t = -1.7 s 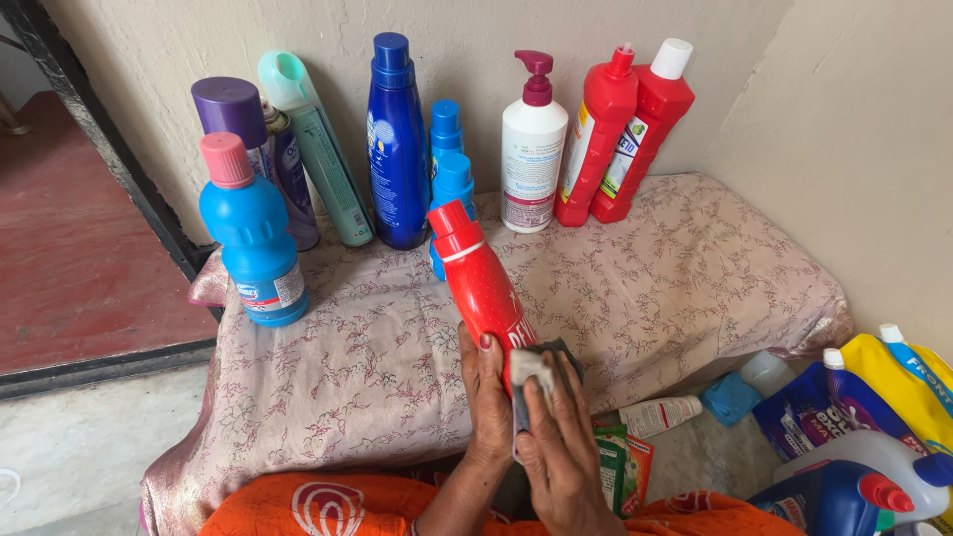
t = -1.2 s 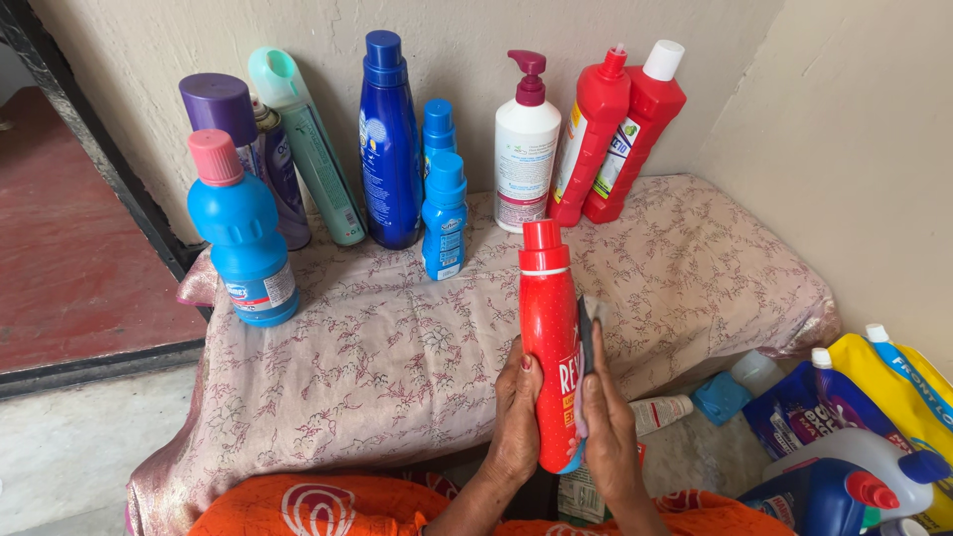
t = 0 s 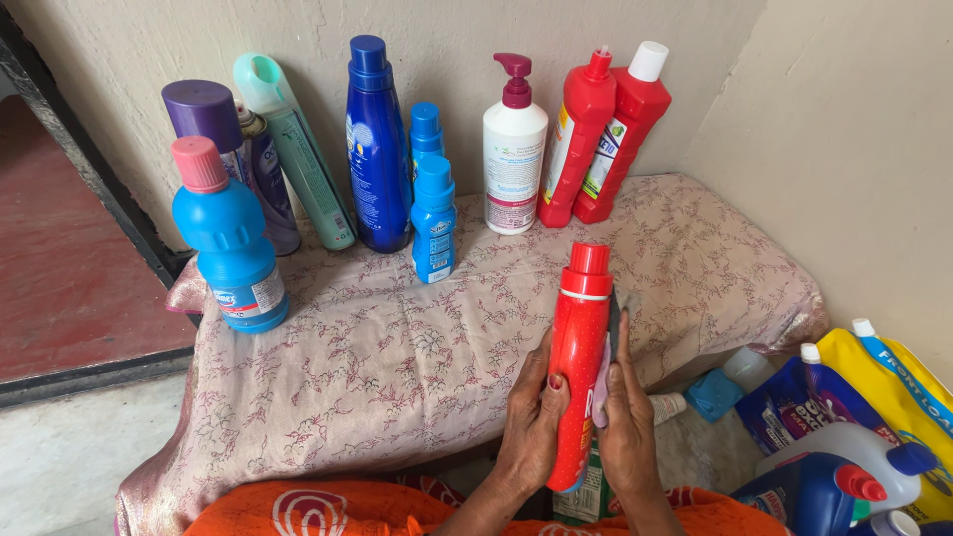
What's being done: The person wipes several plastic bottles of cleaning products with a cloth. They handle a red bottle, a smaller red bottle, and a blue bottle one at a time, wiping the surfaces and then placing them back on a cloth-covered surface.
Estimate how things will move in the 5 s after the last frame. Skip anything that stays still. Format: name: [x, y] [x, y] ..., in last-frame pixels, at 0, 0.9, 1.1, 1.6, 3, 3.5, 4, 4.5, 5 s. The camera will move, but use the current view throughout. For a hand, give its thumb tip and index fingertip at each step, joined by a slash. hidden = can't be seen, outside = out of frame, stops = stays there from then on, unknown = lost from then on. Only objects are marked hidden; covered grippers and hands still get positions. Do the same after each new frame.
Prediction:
red Revive bottle: [576, 365] [587, 365] [596, 371] [593, 391] [542, 305] [545, 313] [521, 306] [546, 321] [507, 302]
grey and pink wiping cloth: [609, 354] [623, 349] [637, 345] [581, 310] [578, 279] [587, 285] [572, 329] [584, 288] [567, 351]
left hand: [561, 376]/[555, 328] [586, 384]/[556, 323] [588, 392]/[573, 330] [555, 370]/[599, 371] [535, 292]/[538, 290] [524, 296]/[537, 293] [500, 297]/[516, 293] [516, 303]/[532, 294] [477, 292]/[493, 280]
right hand: [619, 370]/[624, 323] [624, 365]/[640, 317] [648, 340]/[644, 294] [639, 311]/[619, 279] [565, 322]/[578, 270] [583, 307]/[603, 265] [551, 370]/[570, 316] [585, 312]/[600, 267] [556, 389]/[576, 337]

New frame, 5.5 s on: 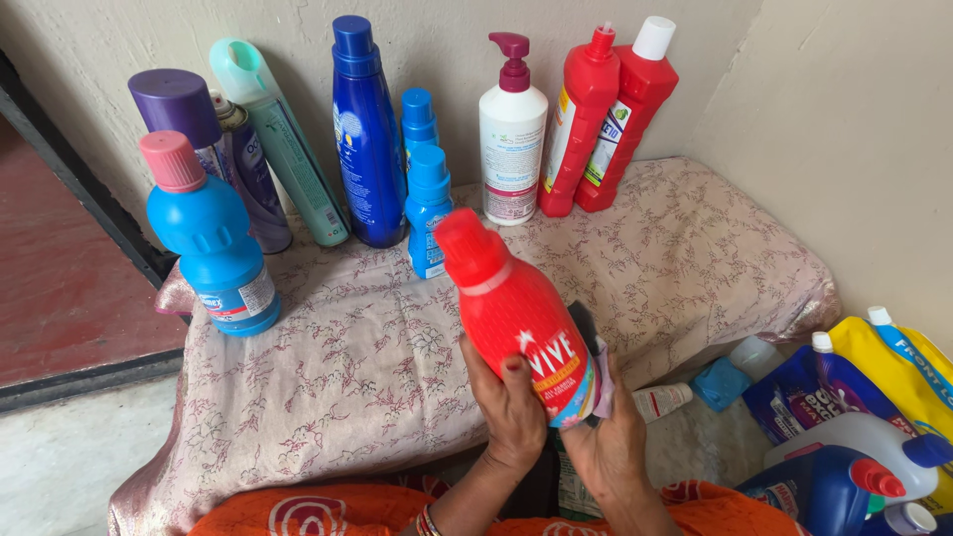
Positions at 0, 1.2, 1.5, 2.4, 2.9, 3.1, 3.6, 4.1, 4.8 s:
red Revive bottle: [521, 323] [508, 329] [423, 272] [584, 255] [649, 212] [631, 199] [611, 187] [610, 187] [595, 184]
grey and pink wiping cloth: [593, 357] [557, 411] [566, 345] [471, 328] stops
left hand: [509, 358]/[491, 318] [530, 398]/[464, 319] [449, 331]/[387, 282] [582, 262]/[563, 230] [616, 259]/[601, 237] [600, 241]/[586, 214] [585, 225]/[573, 204] [586, 230]/[568, 208] [561, 218]/[552, 204]
right hand: [619, 362]/[586, 340] [565, 366]/[557, 392] [568, 333]/[561, 327] [604, 307]/[589, 278] [652, 250]/[652, 230] [632, 235]/[640, 213] [609, 219]/[613, 201] [604, 228]/[621, 199] [587, 237]/[603, 223]

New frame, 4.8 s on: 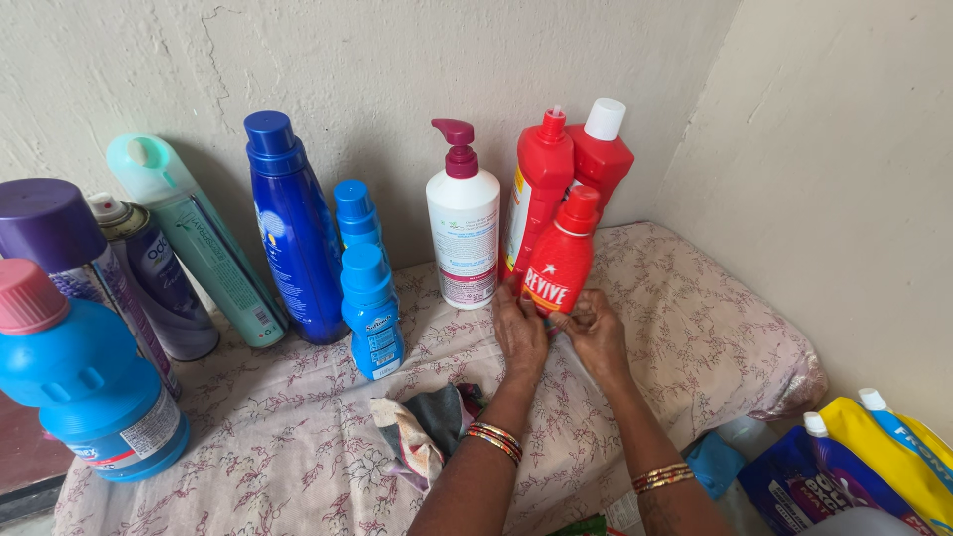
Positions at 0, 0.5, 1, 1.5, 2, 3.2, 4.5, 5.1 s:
red Revive bottle: [558, 258] [548, 257] [554, 259] [563, 263] [564, 265] [620, 259] [592, 259] [576, 259]
left hand: [524, 296]/[514, 280] [521, 300]/[515, 286] [520, 306]/[509, 286] [523, 309]/[512, 291] [530, 314]/[521, 297] [577, 307]/[574, 279] [577, 298]/[553, 270] [570, 300]/[543, 280]
right hand: [554, 316]/[570, 299] [547, 322]/[560, 297] [548, 327]/[562, 293] [545, 327]/[563, 301] [553, 324]/[573, 293] [609, 300]/[636, 280] [602, 302]/[603, 275] [595, 295]/[601, 264]

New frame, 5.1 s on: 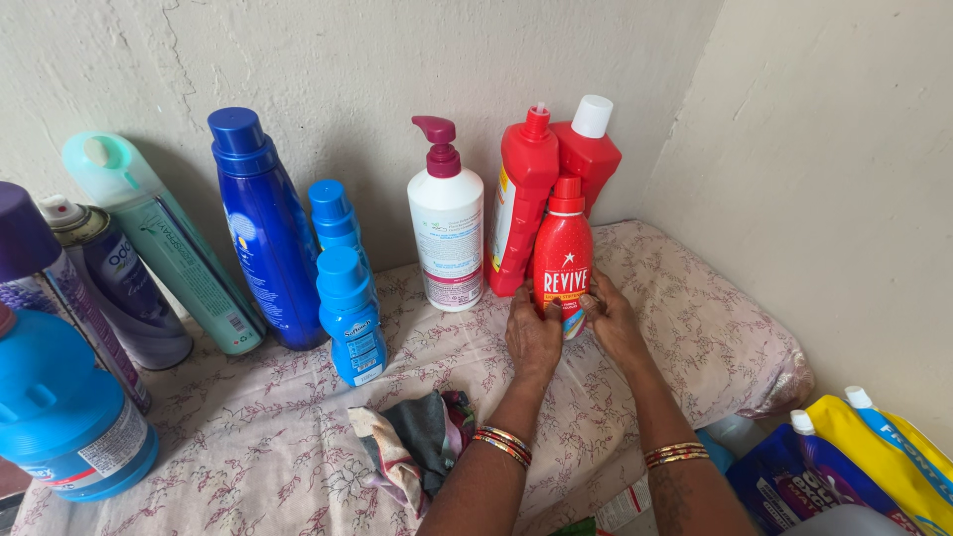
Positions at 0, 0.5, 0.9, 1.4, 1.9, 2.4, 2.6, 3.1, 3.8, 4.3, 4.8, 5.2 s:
left hand: [556, 302]/[529, 281] [553, 303]/[521, 286] [567, 342]/[537, 315] outside/[679, 519] outside/[718, 530] outside/[850, 514] outside/[848, 535] outside/[788, 509] outside/[746, 497] outside/[749, 433] outside/[546, 435] outside/[453, 507]
right hand: [582, 296]/[587, 264] [575, 307]/[587, 279] outside/[482, 534] outside outside outside outside outside outside [808, 527]/[832, 480] [735, 473]/[684, 404] [544, 382]/[492, 336]

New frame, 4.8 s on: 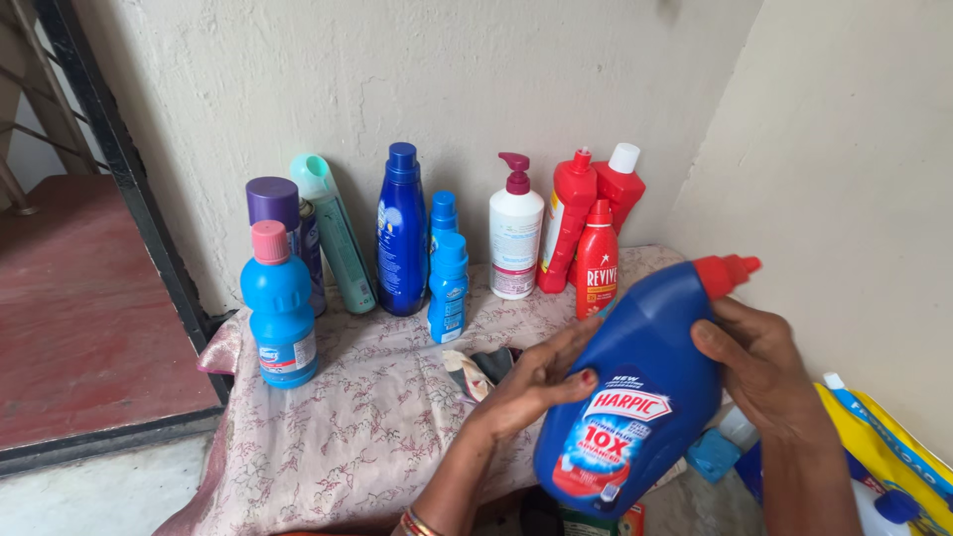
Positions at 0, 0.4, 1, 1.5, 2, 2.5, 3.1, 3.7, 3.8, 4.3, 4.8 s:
grey and pink wiping cloth: [479, 371] [479, 371] [479, 371] [487, 369] [566, 346] [509, 401] [525, 394] [514, 398] [525, 394] [484, 433] [528, 381]
blue Harpic bottle with red cap: [633, 392] [550, 357] [457, 334] [393, 334] [460, 319] [433, 333] [449, 344] [447, 350] [462, 350] [436, 343] [482, 354]
left hand: [596, 383]/[596, 322] [459, 399]/[541, 358] [388, 409]/[472, 355] [337, 380]/[396, 346] [425, 349]/[467, 331] [407, 381]/[447, 352] [435, 394]/[466, 362] [443, 393]/[461, 361] [447, 393]/[470, 363] [438, 389]/[456, 364] [478, 400]/[505, 370]
right hand: [697, 327]/[676, 307] [602, 272]/[571, 262] [553, 261]/[519, 249] [469, 394]/[463, 346] [578, 351]/[577, 318] [507, 449]/[495, 417] [538, 400]/[528, 373] [524, 412]/[508, 379] [533, 396]/[521, 365] [491, 459]/[477, 427] [532, 403]/[529, 363]

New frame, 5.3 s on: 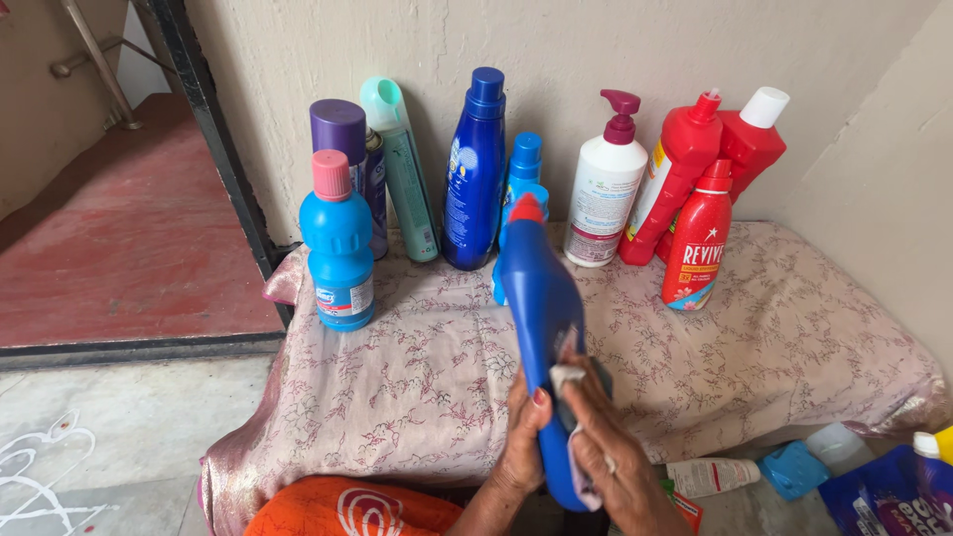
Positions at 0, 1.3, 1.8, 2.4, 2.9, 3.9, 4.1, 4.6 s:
grey and pink wiping cloth: [575, 395] [594, 377] [595, 387] [576, 403] [556, 418] [651, 337] [641, 362] [638, 293]
blue Harpic bottle with red cap: [548, 350] [566, 365] [593, 373] [568, 357] [546, 346] [607, 408] [596, 397] [623, 423]
left hand: [544, 392]/[569, 354] [531, 392]/[578, 368] [544, 394]/[590, 370] [528, 372]/[567, 346] [507, 373]/[551, 351] [583, 421]/[609, 376] [558, 401]/[596, 387] [596, 432]/[629, 391]
right hand: [581, 436]/[568, 378] [585, 424]/[583, 365] [591, 439]/[581, 382] [577, 461]/[560, 409] [569, 469]/[544, 419] [631, 380]/[637, 332] [631, 400]/[632, 353] [630, 340]/[624, 292]

